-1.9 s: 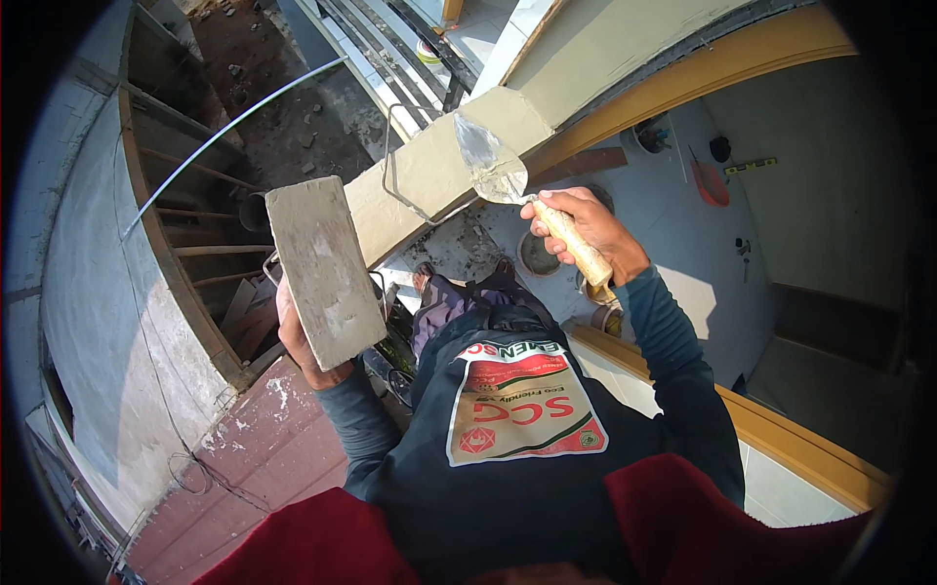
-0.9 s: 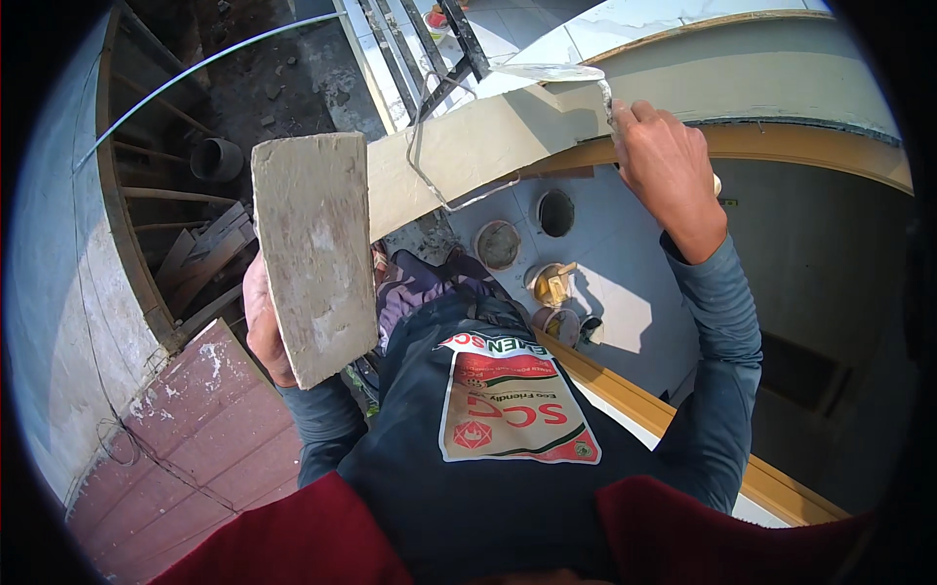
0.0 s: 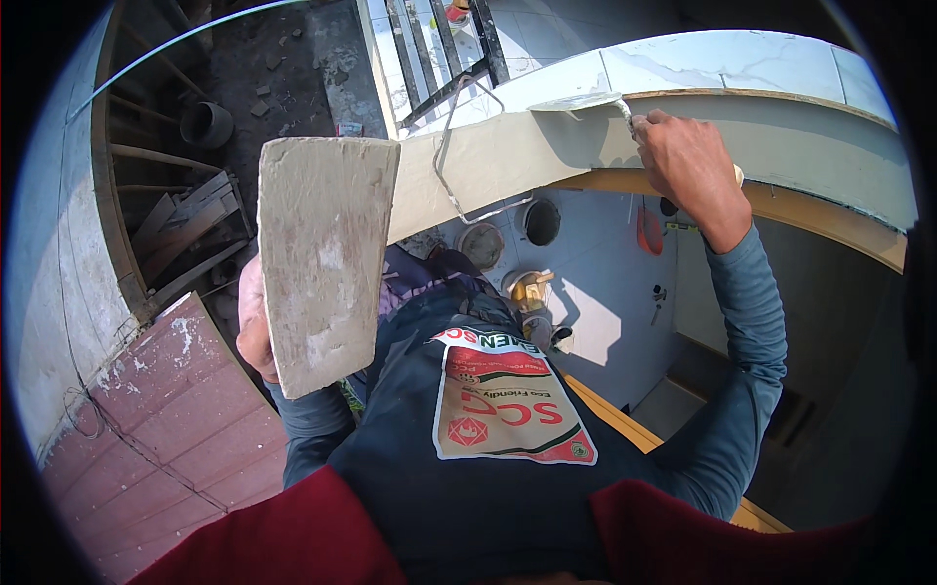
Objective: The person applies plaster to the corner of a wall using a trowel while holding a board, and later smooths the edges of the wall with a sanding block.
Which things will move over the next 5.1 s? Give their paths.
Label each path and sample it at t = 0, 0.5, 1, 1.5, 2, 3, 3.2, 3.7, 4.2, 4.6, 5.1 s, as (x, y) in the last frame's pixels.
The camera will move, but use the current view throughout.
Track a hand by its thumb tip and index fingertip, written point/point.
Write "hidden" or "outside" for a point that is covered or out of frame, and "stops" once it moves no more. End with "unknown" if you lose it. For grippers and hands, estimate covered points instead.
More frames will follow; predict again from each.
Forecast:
pointed metal trowel with wooden handle: (594, 101) (584, 106) (586, 108) (579, 107) (567, 109) (484, 128) (486, 130) (603, 183) (601, 130) (597, 133) (593, 140)
rectangular wooden plastering float: (325, 260) (327, 258) (326, 259) (324, 261) (323, 261) (243, 278) (240, 273) (224, 270) (231, 253) (234, 263) (227, 265)
left hand: (261, 309)/(292, 228) (261, 307)/(293, 231) (260, 308)/(293, 231) (264, 297)/(290, 232) (262, 300)/(288, 232) (205, 356)/(213, 293) (216, 330)/(218, 288) (212, 320)/(201, 285) (225, 303)/(202, 282) (225, 321)/(209, 288) (223, 317)/(202, 293)
right hand: (656, 141)/(658, 142) (643, 152)/(638, 133) (645, 155)/(640, 134) (644, 155)/(634, 131) (637, 158)/(620, 129) (557, 173)/(550, 151) (558, 178)/(549, 154) (626, 236)/(613, 240) (644, 201)/(642, 169) (661, 185)/(648, 161) (659, 196)/(644, 167)

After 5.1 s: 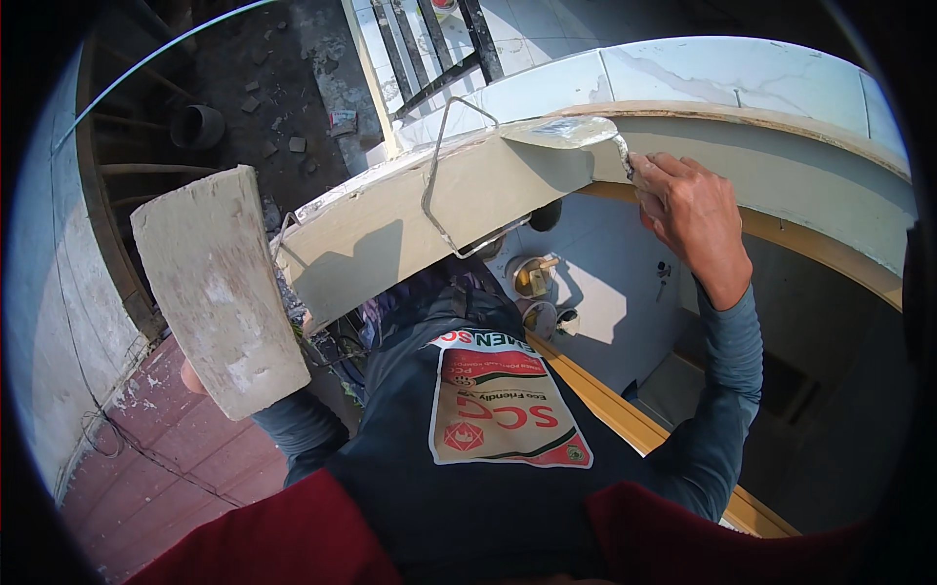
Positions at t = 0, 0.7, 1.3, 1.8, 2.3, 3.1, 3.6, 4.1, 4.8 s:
pointed metal trowel with wooden handle: (583, 132) (574, 127) (566, 123) (563, 186) (578, 181) (584, 193) (588, 177) (581, 190) (590, 174)
left hand: (223, 342)/(200, 320) (213, 352)/(207, 305) (225, 339)/(214, 302) (210, 349)/(203, 307) (217, 346)/(195, 322) unknown
right hand: (656, 190)/(640, 159) (666, 174)/(642, 143) (667, 157)/(639, 127) (595, 267)/(600, 238) (611, 252)/(615, 222) (601, 258)/(609, 238) (627, 237)/(628, 209) (619, 248)/(623, 224) (622, 239)/(626, 213)

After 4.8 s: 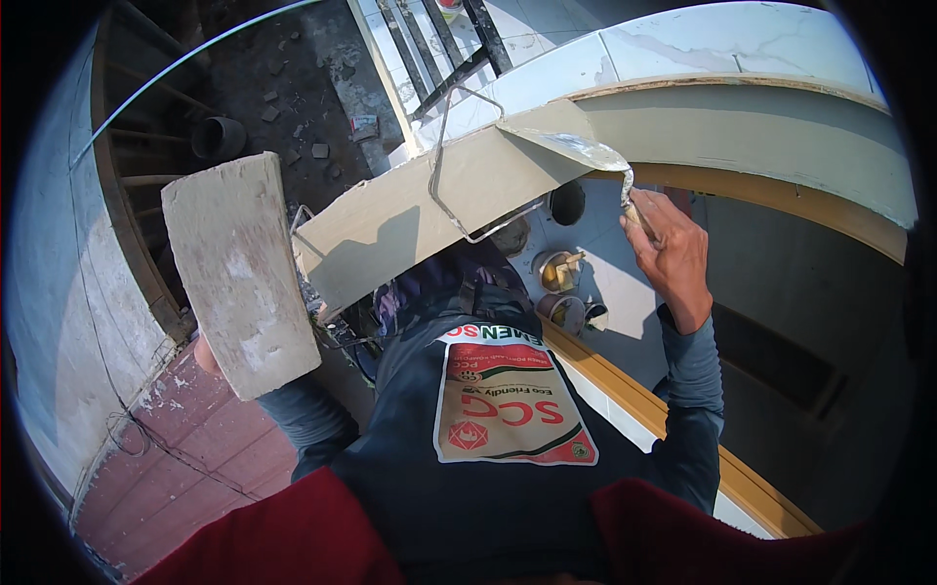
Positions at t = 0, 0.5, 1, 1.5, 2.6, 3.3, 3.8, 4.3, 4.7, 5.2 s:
pointed metal trowel with wooden handle: (594, 154) (591, 145) (576, 106) (594, 117) (575, 116) (595, 134) (583, 123) (576, 100) (573, 132) (602, 127)
rectangular wooden plastering float: (242, 275) (250, 275) (268, 267) (289, 269) (329, 272) (335, 268) (332, 271) (345, 276) (391, 284) (385, 288)
left hand: (228, 315)/(213, 295) (208, 332)/(219, 269) (217, 306)/(225, 257) (236, 312)/(262, 239) (276, 300)/(309, 240) (280, 289)/(311, 238) (280, 294)/(314, 239) (298, 295)/(333, 236) (362, 287)/(383, 241) (358, 294)/(374, 245)
right hand: (633, 219)/(635, 192) (645, 211)/(640, 176) (661, 166)/(648, 145) (638, 188)/(635, 157) (644, 179)/(633, 148) (640, 204)/(640, 170) (647, 190)/(636, 156) (651, 160)/(637, 135) (620, 198)/(619, 166) (619, 199)/(627, 175)

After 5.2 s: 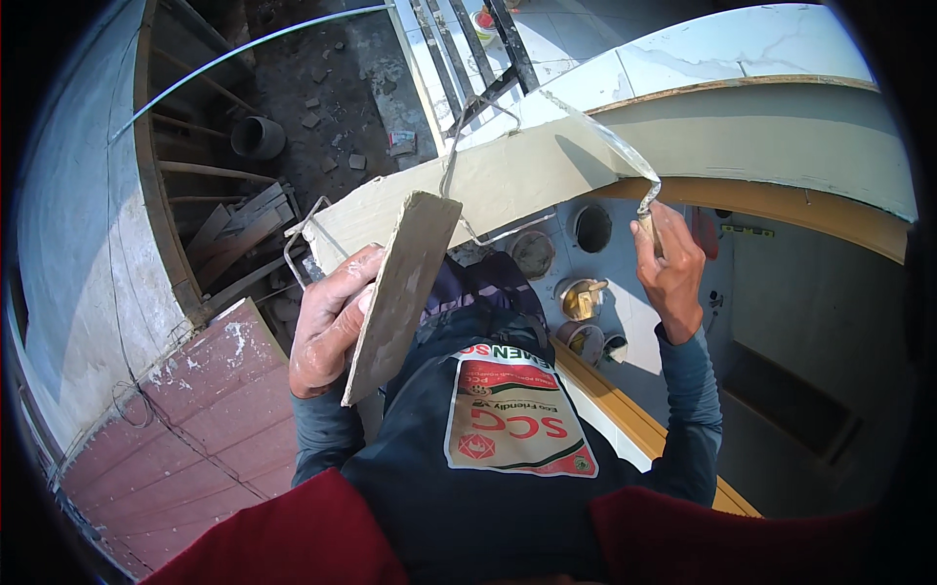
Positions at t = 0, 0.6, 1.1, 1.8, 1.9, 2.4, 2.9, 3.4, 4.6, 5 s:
pointed metal trowel with wooden handle: (628, 155) (623, 160) (604, 198) (633, 196) (635, 195) (642, 181) (651, 184) (692, 219) (680, 240) (679, 239)
rectangular wooden plastering float: (401, 294) (414, 294) (416, 288) (413, 288) (412, 289) (412, 287) (413, 284) (542, 235) (553, 117) (596, 106)
left hand: (374, 296)/(395, 253) (393, 291)/(416, 256) (390, 281)/(414, 238) (383, 277)/(407, 243) (380, 277)/(404, 243) (376, 281)/(402, 242) (381, 277)/(407, 239) (536, 227)/(533, 186) (548, 117)/(530, 86) (587, 113)/(565, 71)
right hand: (641, 228)/(650, 204) (657, 237)/(662, 209) (626, 249)/(608, 254) (613, 258)/(621, 256) (617, 252)/(629, 250) (630, 239)/(643, 237) (641, 240)/(651, 239) (651, 292)/(663, 280) (637, 322)/(658, 308) (637, 324)/(657, 308)

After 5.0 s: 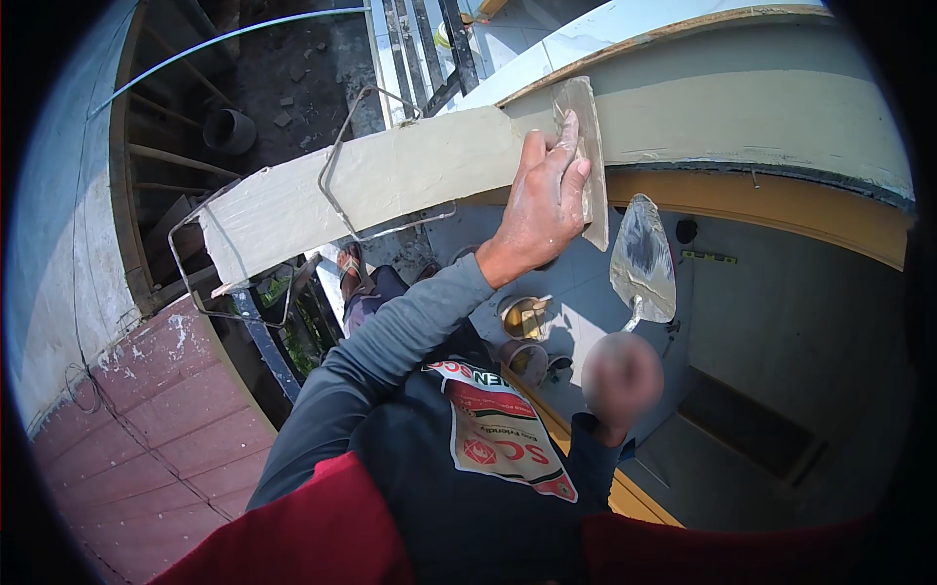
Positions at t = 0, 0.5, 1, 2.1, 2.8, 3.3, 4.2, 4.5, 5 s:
pointed metal trowel with wooden handle: (643, 284) (645, 286) (639, 282) (553, 232) (548, 226) (542, 224) (588, 301) (598, 298) (599, 302)
rectangular wooden plastering float: (589, 161) (542, 165) (549, 161) (455, 59) (526, 77) (529, 90) (510, 183) (547, 195) (560, 184)
left hand: (581, 167)/(566, 123) (537, 167)/(521, 131) (542, 163)/(529, 127) (436, 41)/(474, 41) (527, 65)/(544, 82) (532, 78)/(546, 92) (507, 170)/(505, 149) (544, 190)/(536, 171) (559, 181)/(547, 157)
right hand: (599, 357)/(618, 343) (599, 358)/(619, 344) (595, 358)/(616, 344) (562, 304)/(549, 295) (557, 273)/(536, 278) (546, 268)/(527, 273) (589, 363)/(580, 353) (599, 362)/(590, 348) (605, 364)/(598, 349)

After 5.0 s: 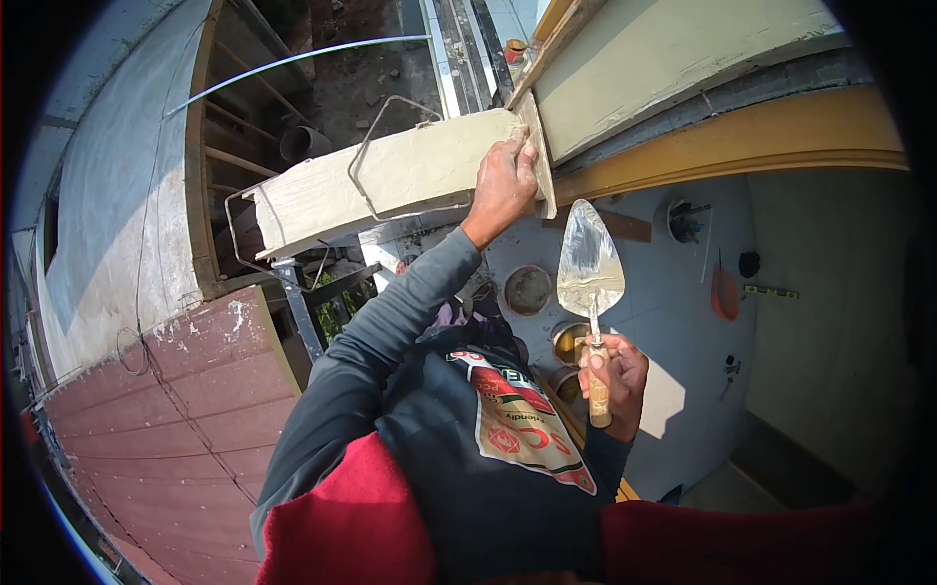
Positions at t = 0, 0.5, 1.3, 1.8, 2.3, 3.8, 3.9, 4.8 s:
pointed metal trowel with wooden handle: (590, 282) (596, 283) (685, 316) (508, 268) (522, 196) (449, 218) (445, 226) (514, 196)
rectangular wooden plastering float: (537, 154) (552, 149) (548, 199) (436, 215) (338, 236) (338, 237) (342, 234) (395, 206)
left hand: (530, 147)/(524, 129) (545, 144)/(539, 123) (529, 188)/(553, 152) (407, 212)/(439, 200) (311, 239)/(343, 216) (312, 231)/(338, 202) (324, 230)/(344, 205) (391, 232)/(380, 216)
right hand: (594, 357)/(592, 341) (598, 362)/(597, 345) (640, 404)/(648, 379) (520, 330)/(536, 315) (524, 261)/(522, 261) (496, 254)/(481, 268) (499, 264)/(485, 275) (532, 275)/(545, 251)

